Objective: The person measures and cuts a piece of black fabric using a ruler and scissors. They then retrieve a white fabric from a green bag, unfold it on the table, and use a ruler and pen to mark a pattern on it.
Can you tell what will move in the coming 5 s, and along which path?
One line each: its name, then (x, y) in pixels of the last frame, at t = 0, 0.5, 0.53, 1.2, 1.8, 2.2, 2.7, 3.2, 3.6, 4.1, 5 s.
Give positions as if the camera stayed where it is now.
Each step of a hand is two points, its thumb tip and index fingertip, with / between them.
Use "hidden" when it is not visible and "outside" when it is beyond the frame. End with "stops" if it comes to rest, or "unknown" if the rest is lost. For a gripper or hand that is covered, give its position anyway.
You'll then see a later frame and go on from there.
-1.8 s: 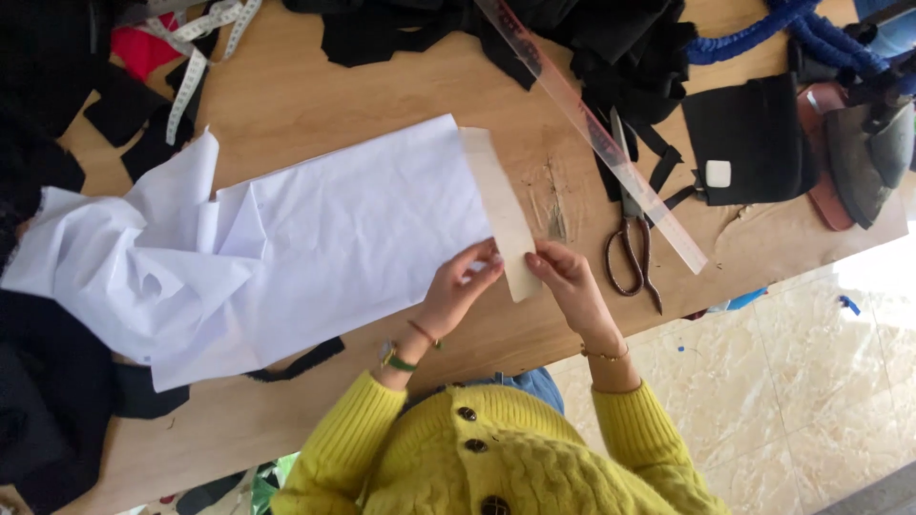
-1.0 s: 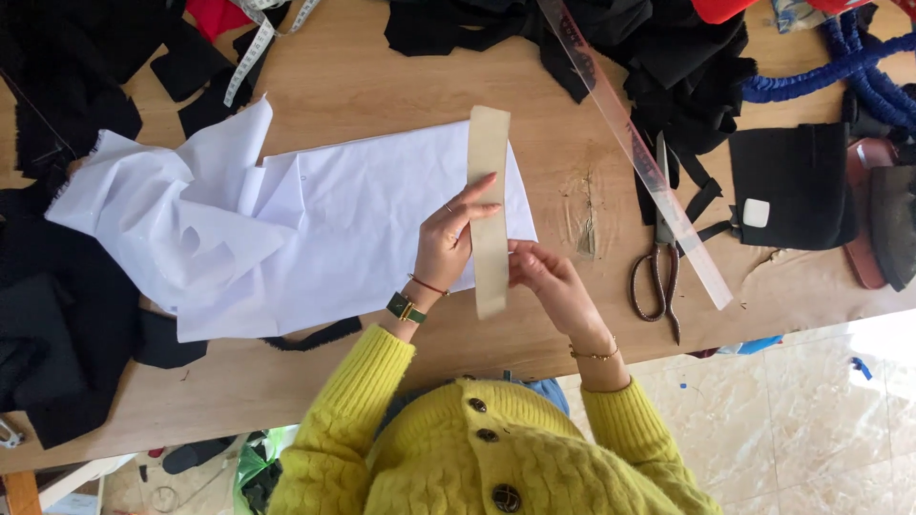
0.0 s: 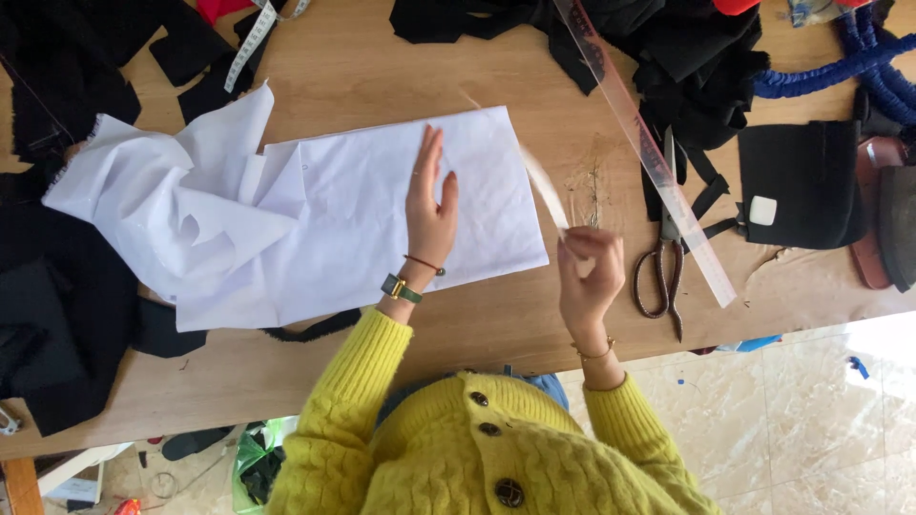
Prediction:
curved beige pattern template: (537, 175) (500, 172) stops
left hand: (450, 177)/(440, 130) (509, 242)/(511, 197) (509, 243)/(511, 198) (511, 242)/(506, 193) (518, 255)/(507, 193) (520, 258)/(507, 193) (520, 254)/(507, 190) (519, 254)/(507, 192) (518, 253)/(505, 192) (518, 255)/(506, 193) (522, 266)/(507, 195)
right hand: (556, 239)/(562, 243) (511, 266)/(512, 258) (510, 269)/(514, 258) (504, 270)/(528, 247) (541, 271)/(548, 254) (524, 281)/(549, 259) (517, 274)/(536, 254) (517, 272)/(537, 252) (517, 270)/(538, 252) (525, 272)/(539, 256) (541, 291)/(542, 278)

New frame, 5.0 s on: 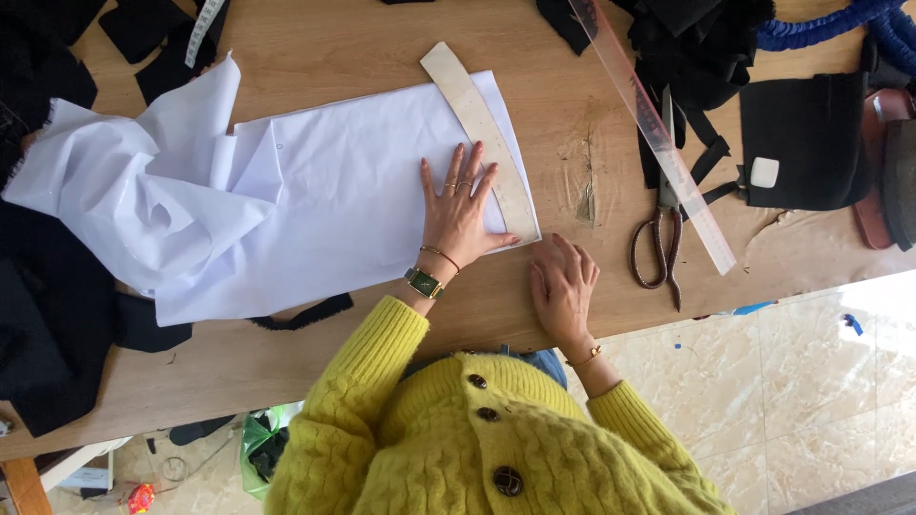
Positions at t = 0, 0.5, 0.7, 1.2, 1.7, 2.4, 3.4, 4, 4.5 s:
left hand: (515, 241)/(496, 166) (513, 239)/(495, 165) (515, 239)/(495, 165) (513, 238)/(494, 165) (499, 186)/(476, 116) (505, 203)/(474, 110) (506, 201)/(471, 105) (505, 199)/(480, 124) (484, 227)/(473, 203)
right hand: (535, 266)/(536, 253) (534, 263)/(537, 239) (536, 265)/(541, 246) (522, 263)/(525, 237) (523, 263)/(525, 237) (530, 260)/(528, 242) (528, 263)/(524, 244) (528, 265)/(523, 247) (512, 277)/(514, 256)

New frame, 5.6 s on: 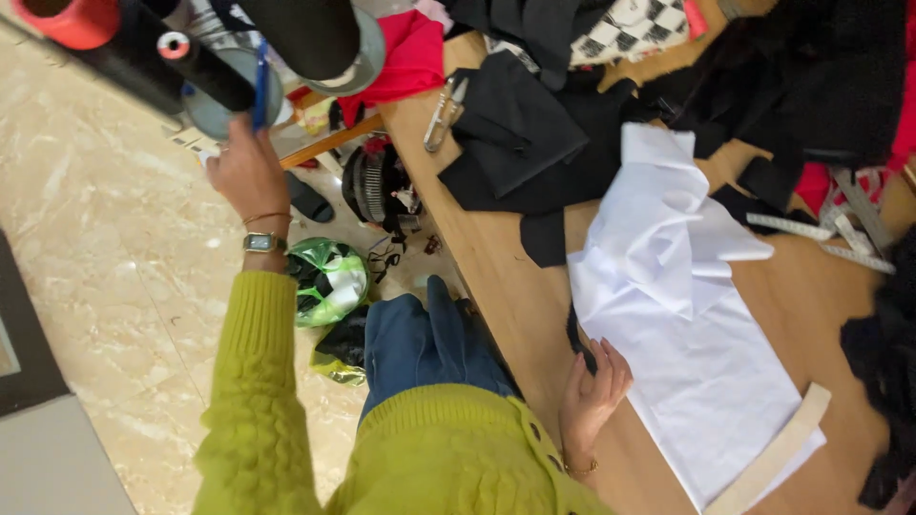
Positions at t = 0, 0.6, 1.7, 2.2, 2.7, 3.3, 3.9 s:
blue pen: (261, 89) (643, 406) (691, 458) (644, 412) (738, 501) outside outside
left hand: (262, 134)/(250, 125) (618, 424)/(617, 429) (677, 486)/(676, 489) (635, 444)/(614, 447) (673, 438)/(683, 422) (723, 502)/(794, 458) (720, 502)/(789, 455)
right hand: (586, 355)/(594, 343) (578, 426)/(632, 387) (630, 486)/(682, 447) (600, 445)/(629, 403) (709, 497)/(728, 488) outside outside

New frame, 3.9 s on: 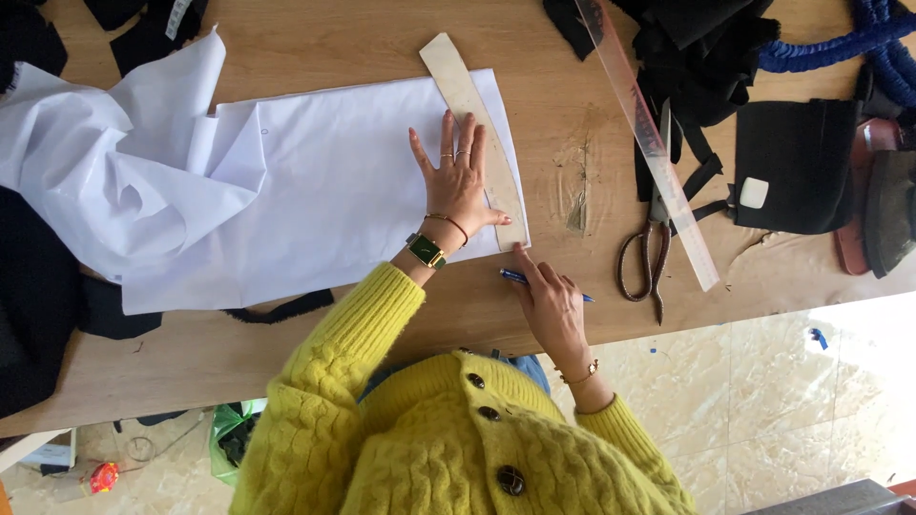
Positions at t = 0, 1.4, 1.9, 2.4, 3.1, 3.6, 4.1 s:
blue pen: (545, 285) (542, 289) (541, 291) (565, 148) (498, 77) (525, 142) (487, 48)
left hand: (505, 221)/(481, 128) (512, 218)/(483, 109) (509, 216)/(482, 110) (505, 214)/(472, 100) stops
right hand: (516, 281)/(518, 243) (514, 285)/(529, 244) (511, 287)/(521, 249) (560, 142)/(548, 137) (493, 72)/(488, 74) (516, 135)/(520, 138) (481, 40)/(478, 49)

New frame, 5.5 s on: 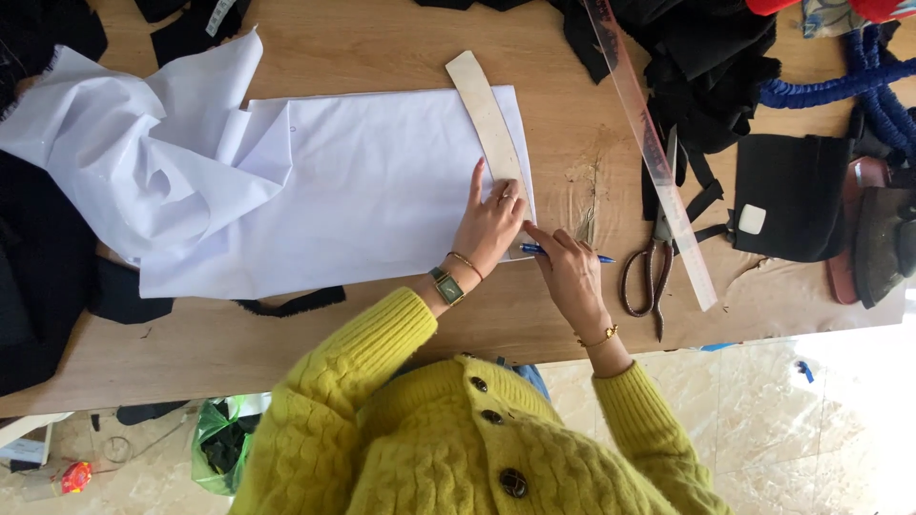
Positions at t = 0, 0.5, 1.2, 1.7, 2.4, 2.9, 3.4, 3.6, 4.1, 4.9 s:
blue pen: (564, 253) (589, 195) (559, 194) (562, 208) (566, 231) (547, 137) (581, 239) (578, 220) (571, 217) (566, 207)
left hand: (513, 214)/(520, 200) (524, 248)/(521, 203) (523, 252)/(524, 206) (523, 251)/(524, 208) (524, 251)/(525, 207) (523, 253)/(524, 208) (523, 252)/(523, 207) stops
right hand: (536, 255)/(526, 226) (583, 190)/(576, 184) (556, 190)/(549, 189) (557, 201)/(553, 203) (561, 225)/(556, 226) (544, 132)/(536, 138) (578, 231)/(568, 235) (578, 211)/(568, 217) (572, 209)/(563, 214) (557, 200)/(555, 204)

